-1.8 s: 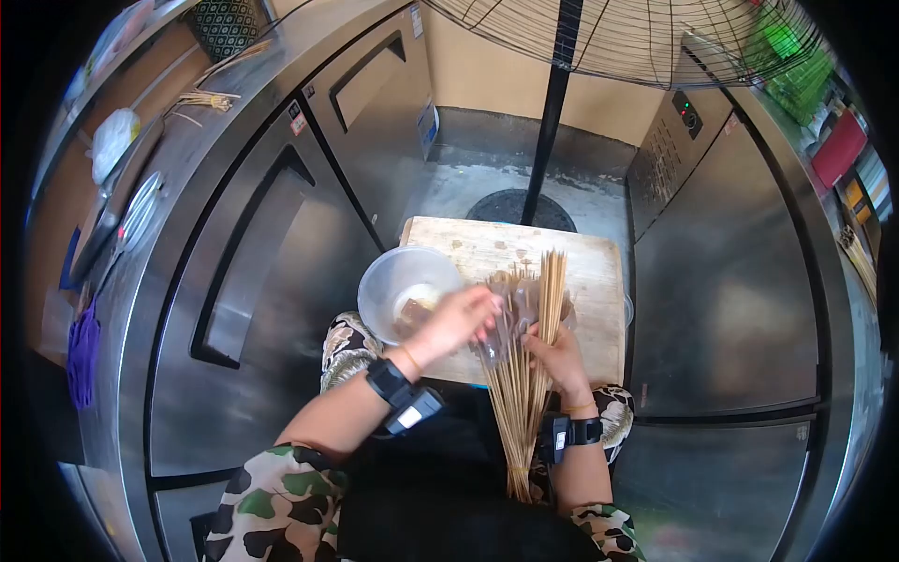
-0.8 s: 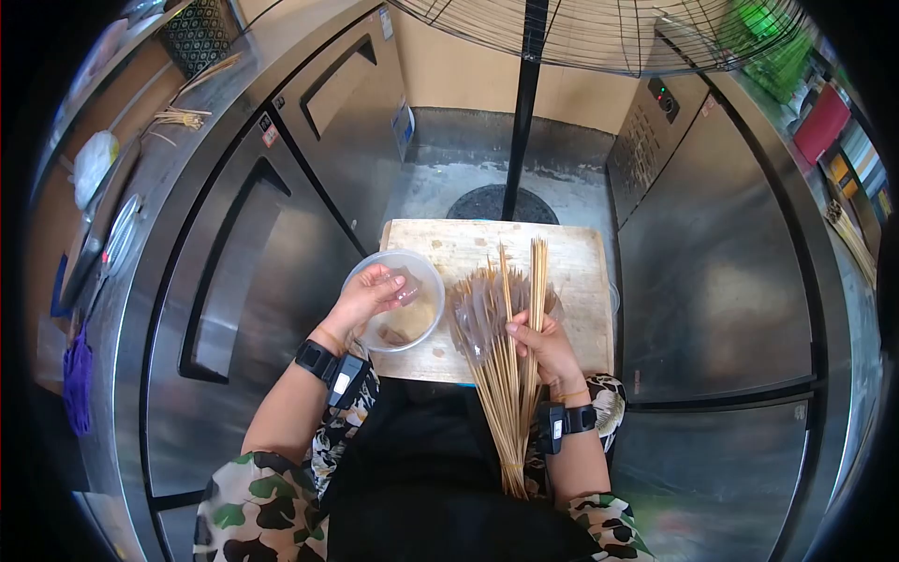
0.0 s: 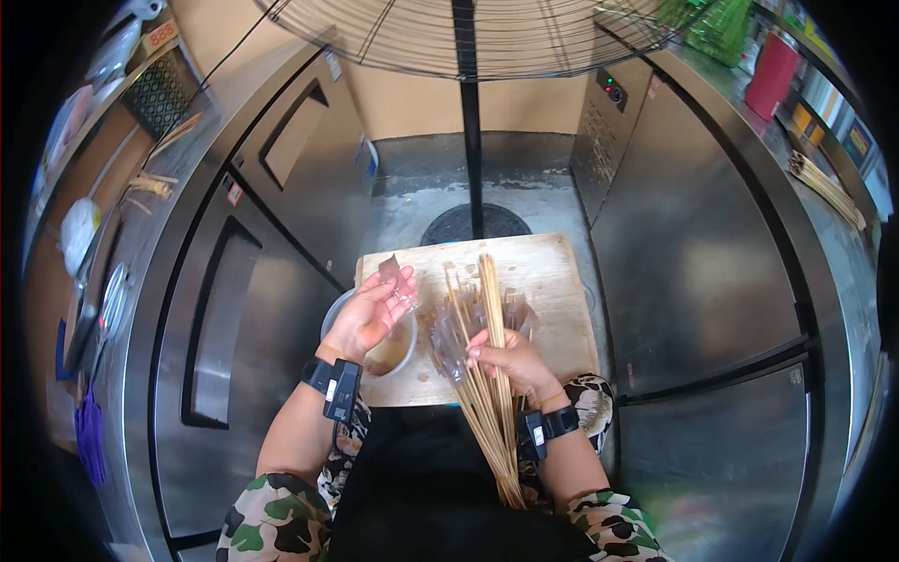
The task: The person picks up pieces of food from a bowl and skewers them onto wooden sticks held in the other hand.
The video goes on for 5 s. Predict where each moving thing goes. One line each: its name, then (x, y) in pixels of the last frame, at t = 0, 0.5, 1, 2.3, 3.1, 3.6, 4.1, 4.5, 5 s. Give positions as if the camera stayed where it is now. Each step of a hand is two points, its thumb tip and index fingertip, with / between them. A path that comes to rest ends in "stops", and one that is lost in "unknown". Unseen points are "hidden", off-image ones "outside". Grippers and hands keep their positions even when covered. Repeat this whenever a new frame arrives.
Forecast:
translucent brown food slice: (393, 275) (439, 232) (428, 255) (455, 290) (468, 318) hidden hidden hidden hidden
translucent brown food slice: hidden hidden hidden hidden hidden hidden (388, 325) (384, 315) (370, 314)
left hand: (392, 278)/(397, 268) (445, 245)/(444, 230) (437, 257)/(436, 247) (451, 288)/(451, 269) (450, 336)/(454, 318) (391, 346)/(395, 337) (384, 318)/(389, 315) (373, 316)/(383, 297) (361, 304)/(368, 303)
right hand: (472, 350)/(472, 349) (473, 349)/(473, 348) (470, 351)/(470, 351) (472, 349)/(474, 350) (479, 347)/(483, 344) (485, 337)/(483, 336) (482, 337)/(483, 336) (478, 342)/(481, 339) (478, 346)/(480, 342)

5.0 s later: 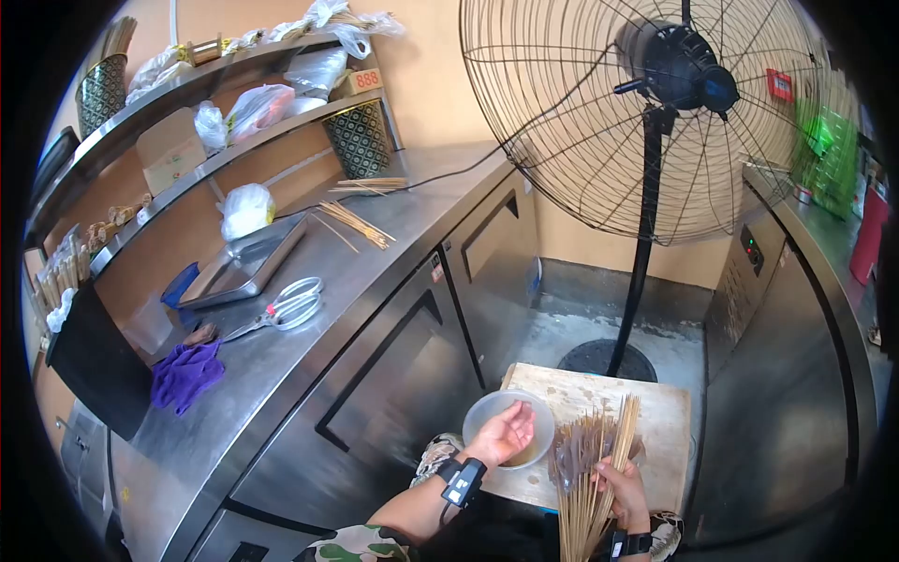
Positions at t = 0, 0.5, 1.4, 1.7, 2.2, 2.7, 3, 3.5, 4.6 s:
bundle of bare wooden skewers: (615, 466) (618, 462) (614, 460) (607, 468) (598, 470) (596, 473) (594, 471) (602, 471) (611, 477)
translucent brown food slice: (521, 414) (595, 389) (593, 408) (588, 408) (580, 422) (579, 422) (577, 420) (582, 433) hidden
left hand: (517, 404)/(523, 405) (590, 385)/(594, 380) (590, 397)/(588, 400) (588, 397)/(584, 398) (574, 416)/(583, 411) (570, 408)/(572, 401) (571, 409)/(578, 393) (576, 425)/(590, 417) (504, 454)/(502, 443)
right hand: (600, 466)/(602, 463) (598, 468)/(596, 470) (593, 469)/(592, 470) (586, 475)/(585, 475) (579, 478)/(580, 477) (575, 480)/(575, 481) (573, 480)/(572, 480) (581, 478)/(581, 478) (599, 484)/(596, 486)

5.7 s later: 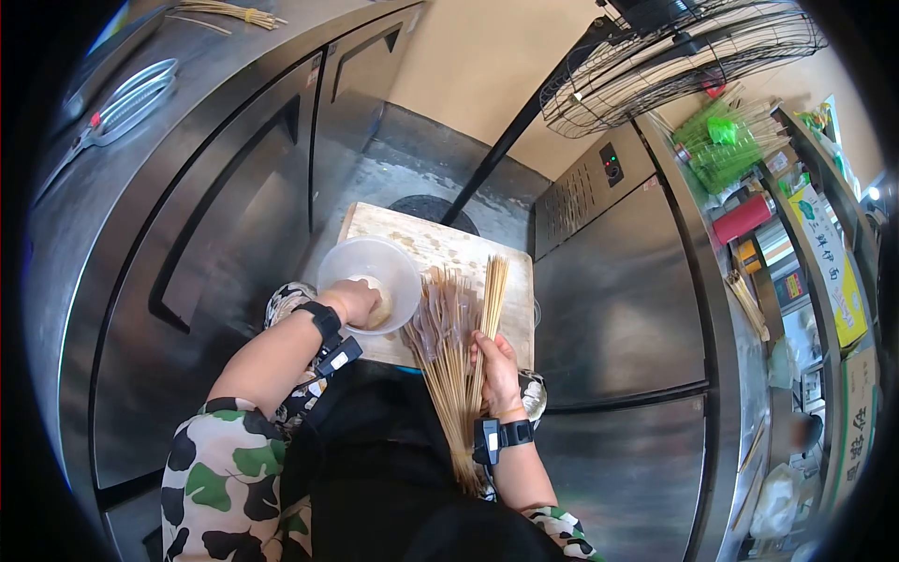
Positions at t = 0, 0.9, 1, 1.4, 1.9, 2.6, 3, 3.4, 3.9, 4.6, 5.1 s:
translucent brown food slice: hidden (396, 260) (413, 253) (450, 243) (476, 249) (461, 255) (463, 254) (464, 250) (477, 283) (477, 297) hidden
left hand: (366, 319)/(369, 309) (394, 264)/(393, 253) (410, 257)/(408, 247) (448, 236)/(452, 232) (476, 259)/(478, 246) (465, 240)/(466, 234) (461, 252)/(457, 247) (464, 235)/(467, 230) (474, 292)/(466, 265) (379, 294)/(382, 289) (364, 329)/(365, 327)
right hand: (479, 334)/(474, 334) (481, 328)/(479, 326) (479, 330)/(478, 329) (468, 332)/(467, 330) (468, 331)/(468, 328) (468, 327)/(468, 325) (469, 324)/(468, 323) (467, 327)/(466, 324) (480, 324)/(478, 324) (486, 326)/(487, 319) (480, 327)/(480, 324)

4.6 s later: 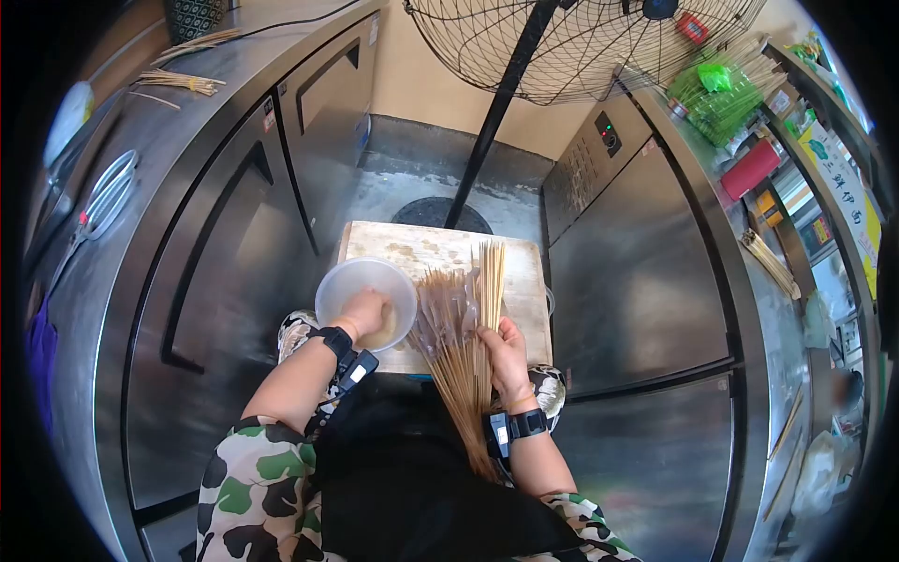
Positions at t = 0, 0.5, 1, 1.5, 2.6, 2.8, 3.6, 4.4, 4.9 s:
translucent brown food slice: hidden hidden hidden (391, 330) (419, 247) (431, 234) (441, 252) (452, 267) (442, 260)
left hand: (382, 307)/(384, 302) (372, 342)/(373, 340) (392, 342)/(395, 336) (381, 342)/(385, 336) (411, 234)/(422, 230) (427, 221)/(431, 215) (440, 236)/(446, 226) (449, 254)/(456, 255) (435, 249)/(441, 231)
right hand: (482, 326)/(482, 319) (475, 328)/(475, 325) (473, 330)/(473, 325) (480, 332)/(478, 329) (463, 335)/(462, 333) stops

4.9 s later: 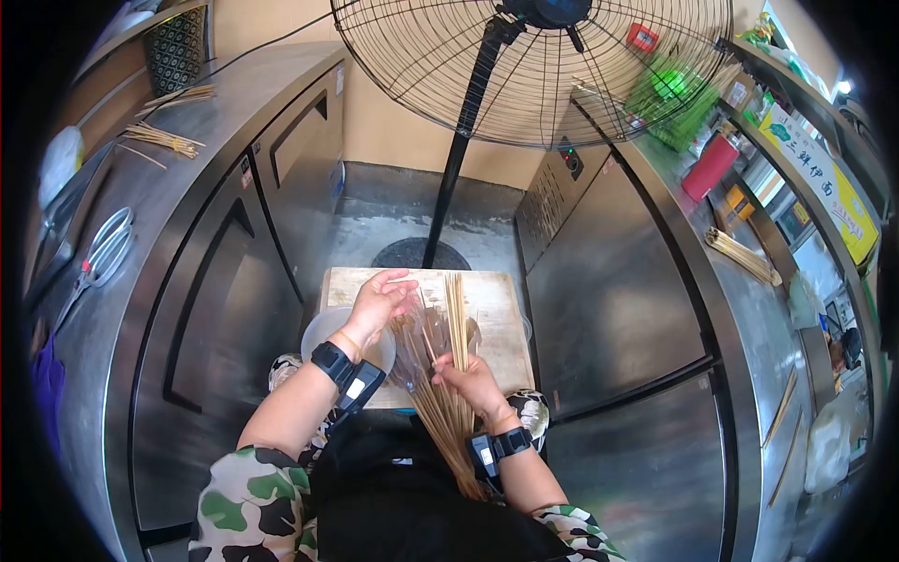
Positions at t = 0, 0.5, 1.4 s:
translucent brown food slice: (412, 298) (427, 309) (442, 327)
left hand: (404, 289)/(409, 271) (414, 303)/(436, 279) (442, 365)/(444, 352)

